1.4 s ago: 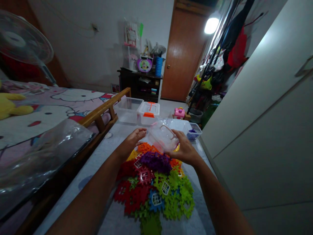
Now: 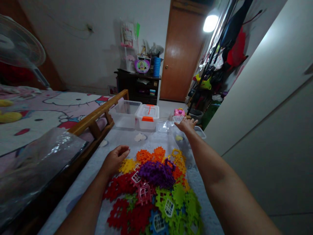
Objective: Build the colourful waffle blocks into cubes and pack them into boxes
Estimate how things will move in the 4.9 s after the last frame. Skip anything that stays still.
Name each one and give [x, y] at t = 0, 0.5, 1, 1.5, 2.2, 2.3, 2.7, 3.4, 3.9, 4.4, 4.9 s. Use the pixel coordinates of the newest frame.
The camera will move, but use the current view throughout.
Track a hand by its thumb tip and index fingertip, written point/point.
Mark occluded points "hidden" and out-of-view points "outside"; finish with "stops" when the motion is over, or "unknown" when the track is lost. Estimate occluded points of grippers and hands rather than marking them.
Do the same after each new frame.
small clear plastic box: [200, 133] [200, 133] [200, 133] [197, 136] [133, 179] [126, 172] [121, 185] [134, 188] [151, 179] [208, 150] [199, 141]
bunch of dark purple waffle blocks: [195, 140] [195, 140] [195, 140] [178, 147] [138, 164] [130, 164] [126, 174] [129, 178] [131, 181] stops
left hand: [131, 151]/[129, 149] [132, 151]/[129, 150] [132, 151]/[129, 150] [136, 152]/[131, 147] [128, 152]/[134, 148] [124, 154]/[128, 151] [123, 162]/[125, 149] [135, 168]/[133, 139] [140, 157]/[142, 144] [109, 175]/[106, 169] [125, 175]/[125, 163]
right hand: [175, 122]/[186, 118] [176, 127]/[185, 120] [187, 125]/[190, 124] [192, 139]/[192, 141] [149, 176]/[149, 170] [151, 182]/[151, 169] [145, 213]/[143, 192] [159, 187]/[157, 178] [165, 181]/[161, 184] [205, 158]/[199, 153] [198, 143]/[194, 140]

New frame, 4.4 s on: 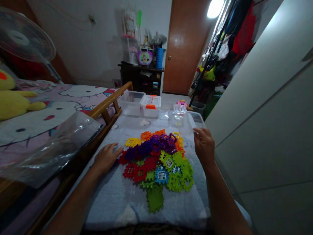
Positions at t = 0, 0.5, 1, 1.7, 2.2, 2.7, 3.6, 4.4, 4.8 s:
small clear plastic box: [196, 123] [194, 123] [193, 121] [193, 119] stops
left hand: [121, 147]/[118, 145] [134, 146]/[133, 139] [122, 151]/[119, 147] [125, 152]/[124, 148] [126, 152]/[124, 147] [117, 150]/[112, 149] [152, 161]/[152, 138] [155, 146]/[153, 135] [150, 202]/[149, 158]
right hand: [196, 133]/[192, 130] [194, 126]/[191, 124] [191, 126]/[203, 120] [191, 125]/[202, 119] [189, 124]/[201, 118] [190, 124]/[201, 118] [162, 159]/[167, 134] [171, 142]/[171, 135] [177, 177]/[181, 146]

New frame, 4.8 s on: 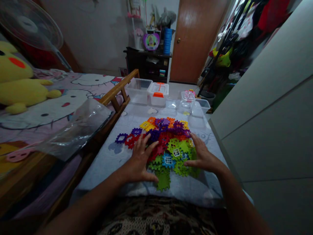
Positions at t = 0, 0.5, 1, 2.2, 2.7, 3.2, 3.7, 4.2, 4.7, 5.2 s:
pile of colourful waffle blocks: [164, 147] [162, 141] [164, 139] [162, 141] [165, 145] [165, 147] [167, 145] stops
left hand: [158, 180]/[157, 143] [165, 173]/[167, 145] [166, 148]/[170, 132] [146, 152]/[137, 128] [153, 143]/[147, 119] [147, 136]/[146, 122] [153, 164]/[147, 134] [160, 162]/[156, 131] [164, 147]/[159, 121] [155, 130]/[154, 120]
right hand: [183, 162]/[188, 134] [178, 162]/[179, 138] [178, 146]/[175, 135] [158, 121]/[161, 121] [158, 127]/[155, 124] [162, 140]/[158, 135] [182, 124]/[187, 119] [167, 126]/[166, 122] [164, 123]/[162, 123] [167, 122]/[165, 117]

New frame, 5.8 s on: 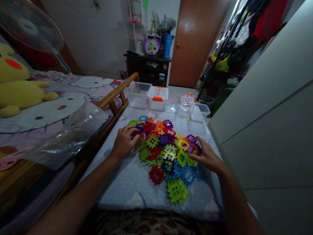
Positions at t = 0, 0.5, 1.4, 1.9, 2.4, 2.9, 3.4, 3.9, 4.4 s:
pile of colourful waffle blocks: [165, 151] [164, 150] [161, 148] [161, 145] [159, 144] [158, 147] [158, 146] [161, 147] [163, 147]
left hand: [139, 135]/[139, 132] [150, 129]/[148, 124] [179, 209]/[188, 179] [182, 188]/[182, 185] [174, 167]/[176, 166] [152, 167]/[148, 145] [154, 165]/[154, 143] [163, 153]/[165, 136] [171, 138]/[172, 122]
right hand: [190, 154]/[194, 137] [184, 163]/[186, 138] [192, 165]/[193, 145] [192, 163]/[184, 154] [175, 142]/[169, 133] [161, 119]/[163, 115] [156, 127]/[158, 124] [160, 129]/[157, 126] [172, 121]/[170, 119]

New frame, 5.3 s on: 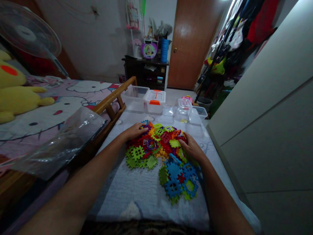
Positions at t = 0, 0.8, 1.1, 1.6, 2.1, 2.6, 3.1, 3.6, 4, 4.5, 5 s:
pile of colourful waffle blocks: [162, 151] [162, 154] [161, 153] [162, 155] [157, 152] [155, 153] [160, 152] [159, 153] [157, 151] stops
left hand: [150, 129]/[147, 126] [151, 123]/[150, 120] [154, 128]/[150, 131] [155, 147]/[154, 134] [181, 212]/[186, 193] [176, 180]/[179, 174] [159, 158]/[163, 151] [164, 166]/[170, 161] [193, 200]/[196, 194] [190, 188]/[194, 186] [159, 146]/[165, 140]
right hand: [179, 141]/[181, 133] [185, 137]/[181, 134] [182, 146]/[181, 140] [171, 129]/[167, 132] [160, 124]/[161, 127] [156, 140]/[151, 133] [194, 175]/[195, 149] [194, 175]/[188, 159] [192, 168]/[185, 158] [179, 149]/[176, 143] [180, 148]/[177, 140]

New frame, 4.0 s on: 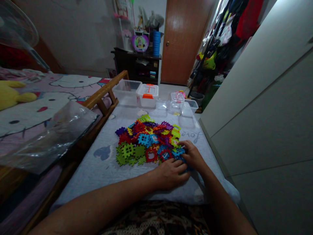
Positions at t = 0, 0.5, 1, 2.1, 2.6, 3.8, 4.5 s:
left hand: [184, 180]/[187, 175] [182, 171]/[185, 169] [152, 137]/[158, 130] [159, 172]/[168, 163] [163, 167]/[165, 160] [147, 132]/[151, 125] [132, 129]/[132, 126]
right hand: [184, 155]/[177, 146] [172, 138]/[169, 133] [172, 136]/[169, 130] [179, 162]/[175, 153] [167, 158]/[169, 147] [158, 128]/[155, 118] [157, 135]/[156, 129]

